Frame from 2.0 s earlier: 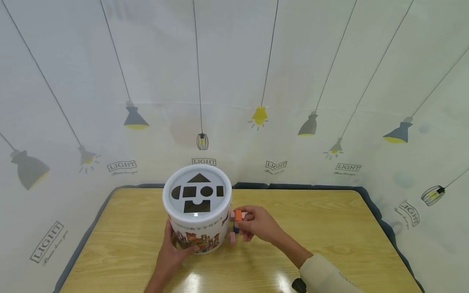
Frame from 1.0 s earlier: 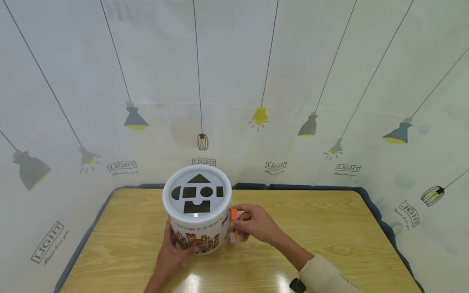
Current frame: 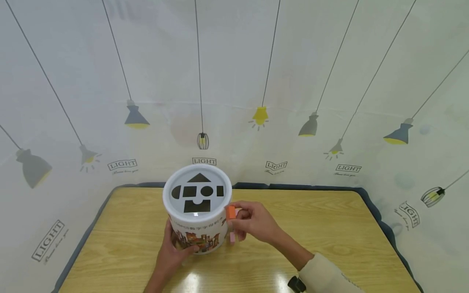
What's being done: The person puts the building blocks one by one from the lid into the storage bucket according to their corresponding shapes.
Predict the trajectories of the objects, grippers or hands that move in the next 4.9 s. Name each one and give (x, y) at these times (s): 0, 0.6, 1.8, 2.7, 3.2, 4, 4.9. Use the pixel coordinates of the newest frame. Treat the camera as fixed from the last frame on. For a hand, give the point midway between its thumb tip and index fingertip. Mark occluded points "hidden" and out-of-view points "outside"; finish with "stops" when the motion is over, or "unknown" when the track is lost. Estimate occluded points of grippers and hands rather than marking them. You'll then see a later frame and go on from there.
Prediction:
orange rectangular block: (231, 212) (228, 205) (225, 189) (222, 183) (221, 186) hidden hidden
right hand: (226, 213) (224, 205) (222, 190) (220, 186) (219, 187) (219, 186) (228, 186)

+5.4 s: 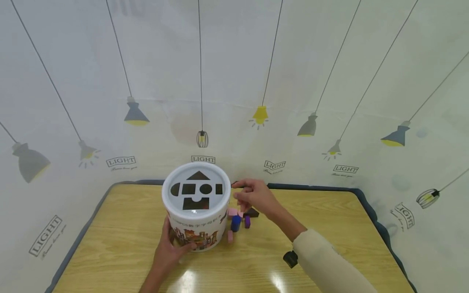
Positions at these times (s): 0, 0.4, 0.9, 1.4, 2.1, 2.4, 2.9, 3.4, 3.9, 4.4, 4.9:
right hand: (233, 189) (232, 198) (233, 208) (232, 216) (233, 222) (232, 223) (233, 227) (230, 231) (228, 231) (229, 233) (232, 234)

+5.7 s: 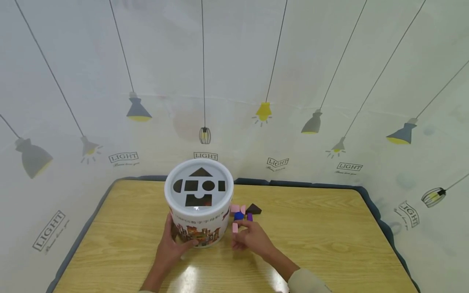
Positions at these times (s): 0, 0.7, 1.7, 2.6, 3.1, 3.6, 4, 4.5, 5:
pink rectangular block: (235, 228) (234, 219) (234, 215) (233, 213) (233, 210) (230, 203) (228, 196) (226, 187) (226, 181)
right hand: (233, 224) (231, 216) (229, 212) (228, 211) (228, 208) (227, 202) (224, 194) (223, 186) (224, 181)

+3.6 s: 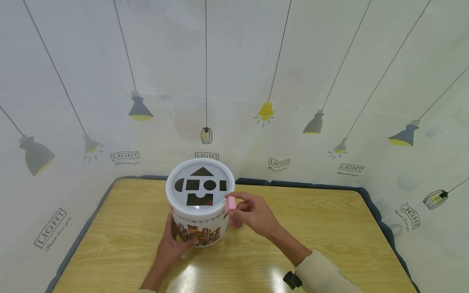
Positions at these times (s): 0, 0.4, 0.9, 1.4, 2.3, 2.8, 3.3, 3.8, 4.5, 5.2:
pink rectangular block: (232, 203) (229, 196) (228, 187) (227, 181) (223, 178) hidden hidden hidden hidden hidden
right hand: (228, 202) (225, 194) (225, 186) (225, 181) (220, 179) (222, 181) (229, 179) (238, 180) (244, 191) (248, 206)

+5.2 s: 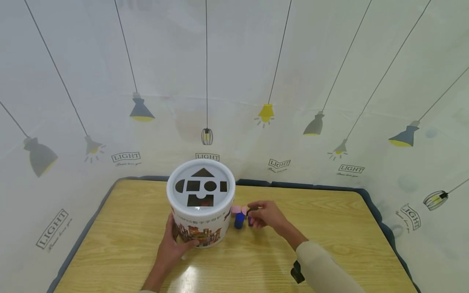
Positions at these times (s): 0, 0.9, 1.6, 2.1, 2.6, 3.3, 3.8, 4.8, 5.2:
purple rectangular block: (251, 221) (251, 221) (251, 219) (252, 219) (251, 220) (248, 216) (244, 211) (240, 202) (239, 202)
right hand: (249, 207) (249, 214) (250, 217) (249, 218) (249, 218) (246, 215) (241, 211) (237, 202) (236, 201)

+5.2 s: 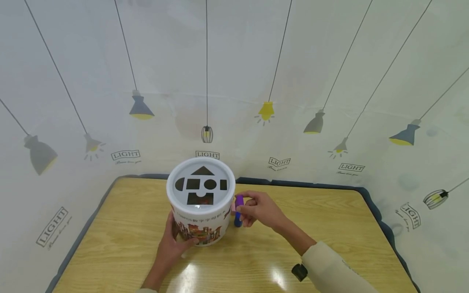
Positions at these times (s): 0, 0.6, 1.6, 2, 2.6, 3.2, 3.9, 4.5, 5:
purple rectangular block: (240, 200) (240, 196) (233, 185) (230, 183) (228, 178) (226, 177) (224, 177) (222, 180) hidden
right hand: (236, 200) (237, 196) (230, 185) (228, 183) (225, 180) stops

